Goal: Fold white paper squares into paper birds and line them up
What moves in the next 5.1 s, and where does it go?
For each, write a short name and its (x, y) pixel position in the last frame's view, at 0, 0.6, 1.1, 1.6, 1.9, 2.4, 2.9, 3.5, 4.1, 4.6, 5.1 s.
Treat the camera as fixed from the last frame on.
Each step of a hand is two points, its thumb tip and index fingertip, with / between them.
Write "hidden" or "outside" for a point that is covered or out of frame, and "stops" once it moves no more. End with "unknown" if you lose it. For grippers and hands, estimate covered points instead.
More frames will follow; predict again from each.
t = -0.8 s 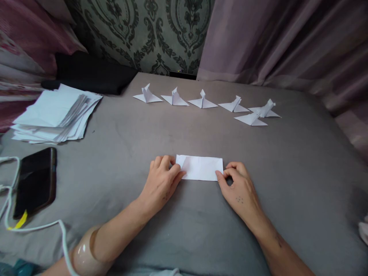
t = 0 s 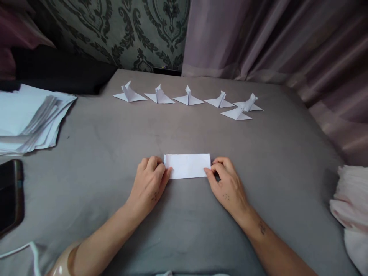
white folded paper square: (187, 166) (188, 166) (188, 166) (188, 162) (188, 161) (185, 161) (184, 160) (187, 161) (186, 163) (194, 163) (187, 166)
left hand: (171, 170)/(166, 176) (171, 170)/(165, 176) (171, 169)/(164, 176) (170, 164)/(165, 169) (169, 161)/(164, 165) (170, 165)/(174, 165) (164, 167)/(171, 161) (176, 169)/(171, 163) (157, 171)/(168, 164) (196, 176)/(193, 163) (176, 160)/(178, 159)
right hand: (208, 169)/(211, 175) (207, 166)/(211, 175) (206, 166)/(211, 173) (206, 162)/(211, 168) (207, 160)/(211, 160) (201, 167)/(196, 164) (176, 169)/(200, 158) (191, 168)/(196, 161) (210, 172)/(204, 167) (223, 165)/(219, 161) (223, 165)/(212, 155)

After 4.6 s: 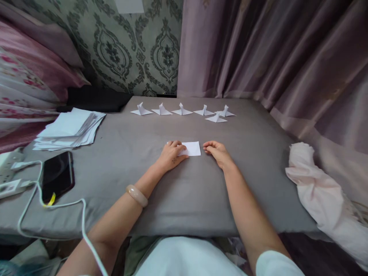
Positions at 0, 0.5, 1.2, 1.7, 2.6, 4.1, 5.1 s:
white folded paper square: (187, 149) (181, 144) (184, 150) (185, 146) (183, 147) (184, 147) (186, 143)
left hand: (189, 157)/(187, 150) (174, 138)/(176, 142) (173, 155)/(180, 152) (178, 149)/(178, 154) (178, 150)/(176, 155) (173, 155)/(178, 151) (183, 150)/(180, 151)
right hand: (207, 148)/(204, 146) (202, 140)/(197, 139) (191, 154)/(185, 152) (188, 149)/(191, 155) (188, 149)/(191, 153) (191, 154)/(189, 152) (187, 151)/(199, 133)

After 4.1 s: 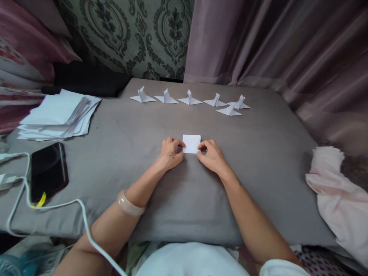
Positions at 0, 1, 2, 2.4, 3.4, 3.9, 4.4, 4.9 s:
left hand: (179, 152)/(185, 147) (192, 149)/(188, 149) (181, 149)/(188, 147) (185, 151)/(189, 149) (188, 145)/(185, 148) stops
right hand: (200, 152)/(198, 149) (197, 150)/(211, 129) (204, 154)/(198, 147) (203, 151)/(199, 148) (203, 148)/(203, 151) stops

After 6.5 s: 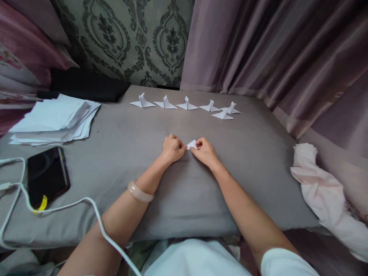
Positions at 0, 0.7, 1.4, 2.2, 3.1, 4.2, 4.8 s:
white folded paper square: (191, 145) (189, 145) (196, 138) (197, 139) (192, 139) (193, 142) (194, 143)
left hand: (186, 146)/(183, 148) (179, 147)/(181, 151) (187, 143)/(187, 143) (193, 141)/(189, 136) (187, 138)/(183, 134) (187, 139)/(187, 134) (188, 140)/(188, 134)
right hand: (191, 148)/(196, 145) (185, 147)/(194, 144) (210, 134)/(209, 133) (202, 142)/(206, 135) (202, 145)/(201, 141) (203, 139)/(200, 152) (203, 139)/(200, 151)

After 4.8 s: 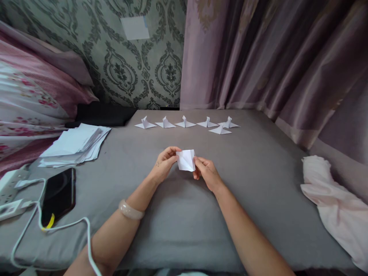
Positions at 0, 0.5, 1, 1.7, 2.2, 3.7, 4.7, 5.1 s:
white folded paper square: (186, 160) (186, 161) (188, 164) (194, 156) (183, 152) (187, 157) (182, 163) (183, 163)
left hand: (180, 157)/(180, 152) (180, 158)/(181, 152) (183, 157)/(184, 151) (190, 167)/(190, 149) (178, 150)/(182, 147) (187, 161)/(187, 153) (173, 161)/(176, 146) (171, 163)/(176, 157)
right hand: (193, 157)/(193, 168) (193, 159)/(190, 165) (189, 162)/(192, 171) (196, 159)/(195, 162) (202, 155)/(190, 156) (194, 158)/(193, 155) (193, 161)/(193, 152) (200, 167)/(191, 163)

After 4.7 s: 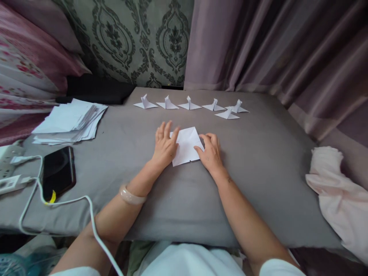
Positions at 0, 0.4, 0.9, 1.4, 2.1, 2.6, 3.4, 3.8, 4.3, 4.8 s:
white folded paper square: (186, 146) (187, 146) (185, 144) (186, 139) stops
left hand: (176, 145)/(180, 129) (174, 146)/(180, 140) (183, 161)/(190, 160) (192, 153)/(188, 157) (190, 149)/(189, 150) (190, 149)/(188, 151) (191, 150)/(189, 150) (192, 149)/(189, 151) (195, 151)/(189, 150) (194, 153)/(188, 150)
right hand: (197, 146)/(198, 136) (205, 152)/(195, 148) (206, 158)/(197, 148) (205, 157)/(202, 156) (205, 154)/(204, 156) (205, 153)/(204, 155) (206, 155)/(205, 156) (206, 155)/(205, 156) (206, 155)/(206, 156) (210, 157)/(211, 154)

